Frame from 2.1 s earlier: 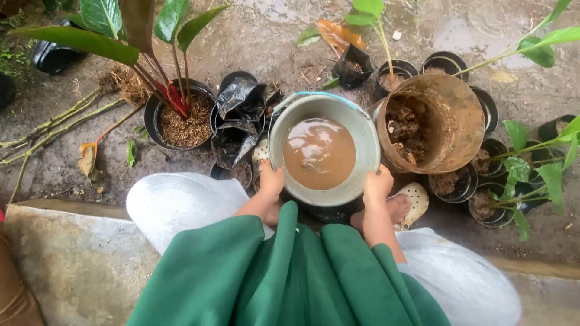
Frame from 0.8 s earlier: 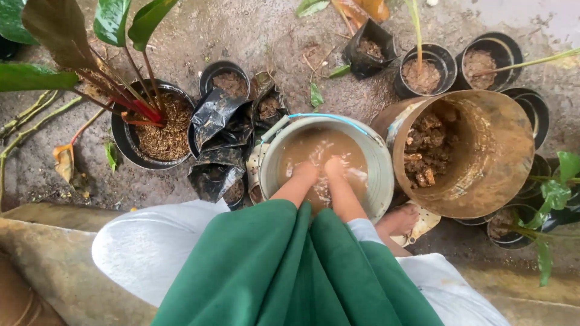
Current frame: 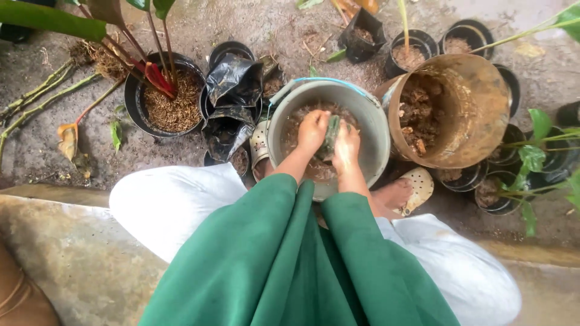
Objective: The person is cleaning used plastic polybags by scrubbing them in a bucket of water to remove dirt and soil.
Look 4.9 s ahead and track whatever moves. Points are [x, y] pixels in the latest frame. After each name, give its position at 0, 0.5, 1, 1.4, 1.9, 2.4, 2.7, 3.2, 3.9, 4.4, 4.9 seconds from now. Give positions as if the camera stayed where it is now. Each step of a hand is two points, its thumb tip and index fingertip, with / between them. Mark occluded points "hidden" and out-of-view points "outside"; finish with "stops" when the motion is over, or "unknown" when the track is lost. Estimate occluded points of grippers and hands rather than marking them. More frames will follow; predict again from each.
green scrubbing cloth: [331, 134] [323, 131] [322, 142] [320, 142] [311, 151] [301, 160] [317, 144] [320, 147] [312, 167] [323, 158] [331, 141]
left hand: [330, 113]/[329, 115] [323, 145]/[318, 147] [325, 154]/[319, 140] [324, 157]/[314, 134] [311, 179]/[310, 164] [311, 171]/[314, 155] [313, 177]/[317, 165] [314, 187]/[321, 175] [306, 144]/[306, 152] [324, 149]/[321, 153] [337, 146]/[329, 136]
right hand: [339, 118]/[337, 123] [315, 123]/[326, 127] [325, 126]/[327, 135] [322, 134]/[333, 138] [316, 174]/[320, 171] [298, 161]/[298, 155] [306, 139]/[323, 141] [312, 144]/[325, 150] [316, 144]/[318, 150] [358, 127]/[342, 129] [344, 115]/[332, 119]

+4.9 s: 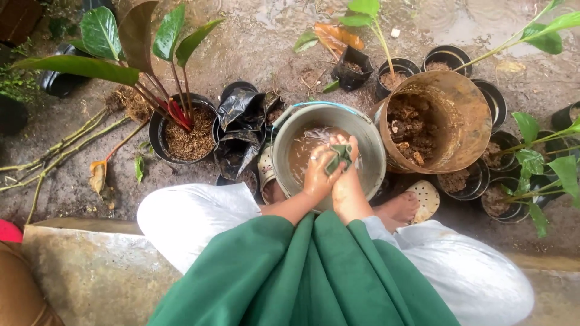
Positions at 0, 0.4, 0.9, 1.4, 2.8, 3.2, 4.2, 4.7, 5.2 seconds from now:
green scrubbing cloth: [339, 158] [334, 150] [341, 176] [329, 159] [331, 162] [334, 165] [328, 158] [338, 179] [328, 174]
left hand: [345, 163]/[338, 152] [343, 159]/[332, 150] [348, 194]/[340, 180] [330, 166]/[321, 155] [332, 166]/[332, 162] [331, 157]/[335, 157] [340, 167]/[339, 162] [334, 181]/[335, 177] [323, 160]/[321, 155]
right hand: [355, 128]/[342, 131] [364, 132]/[347, 131] [351, 140]/[339, 132] [351, 131]/[339, 131] [328, 154]/[335, 156] [349, 162]/[342, 152] [341, 179]/[340, 168] [317, 200]/[319, 196] [314, 207]/[308, 182]

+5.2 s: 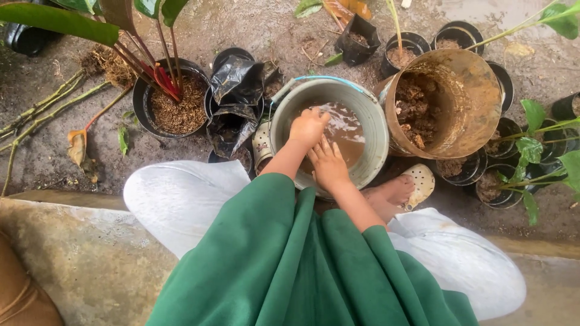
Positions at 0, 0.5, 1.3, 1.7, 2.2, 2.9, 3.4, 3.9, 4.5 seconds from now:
green scrubbing cloth: [330, 141] [319, 135] [322, 144] [326, 142] [330, 138] [327, 130] [330, 134] [308, 147] [320, 142]
left hand: [325, 125]/[324, 120] [333, 148]/[334, 144] [319, 144]/[319, 136] [314, 163]/[312, 157] [317, 136]/[315, 136] [321, 128]/[330, 136] [327, 132]/[328, 135] [293, 112]/[311, 112] [321, 125]/[323, 137]
right hand: [314, 174]/[309, 148] [311, 175]/[319, 150] [323, 132]/[325, 130] [323, 162]/[329, 161] [335, 122]/[333, 116] [326, 123]/[328, 126] [320, 127]/[322, 129] [303, 140]/[304, 131] [325, 123]/[328, 129]

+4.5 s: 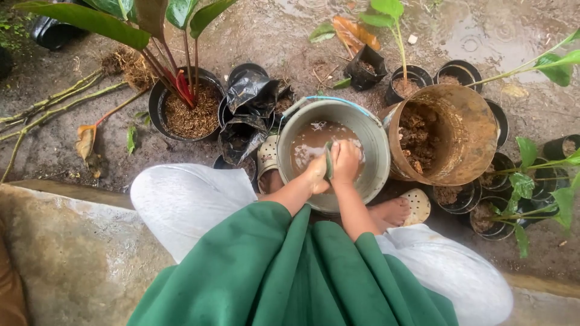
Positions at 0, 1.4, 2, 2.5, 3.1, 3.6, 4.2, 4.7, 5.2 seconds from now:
green scrubbing cloth: [329, 160] hidden [331, 189] stops
black plastic polybag: [242, 139] [252, 84] [318, 117] [321, 164] [316, 155] [327, 155] [328, 150] [331, 157] [332, 155]
left hand: [330, 145]/[330, 156] [234, 87]/[231, 86] [291, 120]/[284, 106] [312, 152]/[319, 141] [299, 142]/[307, 128] [310, 152]/[304, 140] [322, 149]/[312, 149] [318, 156]/[311, 156] [304, 154]/[303, 151]
right hand: [335, 143]/[336, 149] [262, 93]/[285, 75] [346, 118]/[347, 115] [332, 149]/[338, 138] [323, 173]/[328, 161] [352, 139]/[346, 150] [347, 147]/[346, 155] [347, 161]/[355, 165] [358, 160]/[361, 168]

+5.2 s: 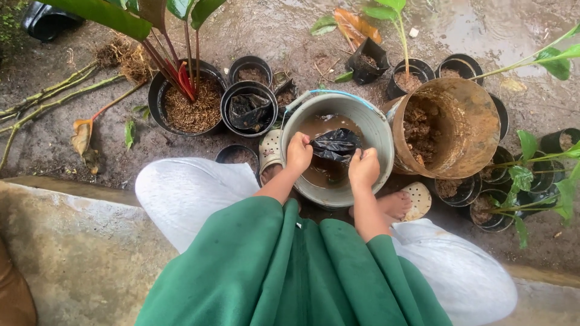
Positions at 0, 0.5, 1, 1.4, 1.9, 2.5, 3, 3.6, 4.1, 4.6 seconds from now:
green scrubbing cloth: [334, 179] [334, 179] [334, 179] [334, 179] [334, 179] [334, 179] [334, 179] [334, 180] [334, 180] [343, 169]
black plastic polybag: [334, 146] [326, 158] [329, 156] [332, 149] [335, 147] [327, 142] [319, 133] stops
left hand: [306, 146]/[305, 143] [312, 146]/[317, 142] [308, 148]/[312, 142] [330, 149]/[320, 139] [306, 149]/[305, 145] [327, 148]/[328, 155] [310, 137]/[310, 139] [311, 136]/[311, 137] [308, 140]/[304, 129] [310, 138]/[307, 131]
right hand: [360, 151]/[363, 158] [328, 165]/[334, 157] [349, 154]/[352, 152] [354, 148]/[358, 144] [365, 157]/[367, 154] [336, 148]/[342, 147] [337, 162]/[343, 163] [332, 172]/[335, 171] [330, 161]/[340, 165] [319, 178]/[324, 177]

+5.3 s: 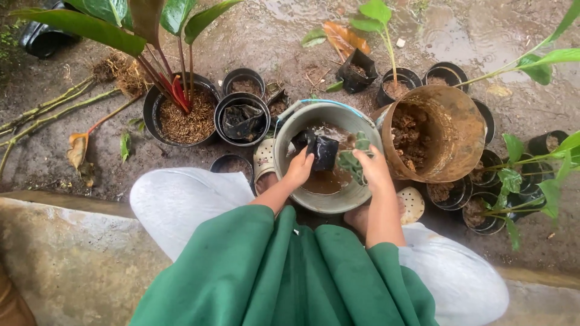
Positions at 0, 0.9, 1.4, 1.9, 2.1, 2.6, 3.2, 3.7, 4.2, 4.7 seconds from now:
green scrubbing cloth: [354, 159] [317, 154] [315, 171] [330, 157] [329, 158] [326, 161] [321, 166] [302, 151] [338, 158] [349, 168]
black plastic polybag: [317, 149] [303, 161] [314, 152] [306, 146] [307, 144] [307, 141] [301, 161] [310, 154] [315, 169] [325, 165]
left hand: [311, 153]/[309, 146] [315, 152]/[326, 158] [308, 145]/[313, 155] [320, 164]/[304, 173] [319, 165]/[303, 172] [320, 162]/[306, 170] [310, 152]/[312, 158] [303, 149]/[315, 154] [313, 158]/[325, 166] [325, 163]/[328, 169]
right hand: [353, 149]/[369, 144] [317, 155]/[324, 155] [308, 172]/[316, 179] [331, 162]/[333, 149] [330, 176]/[333, 170] [325, 166]/[334, 169] [317, 158]/[319, 148] [303, 164]/[305, 149] [338, 144]/[344, 150] [337, 156]/[346, 156]

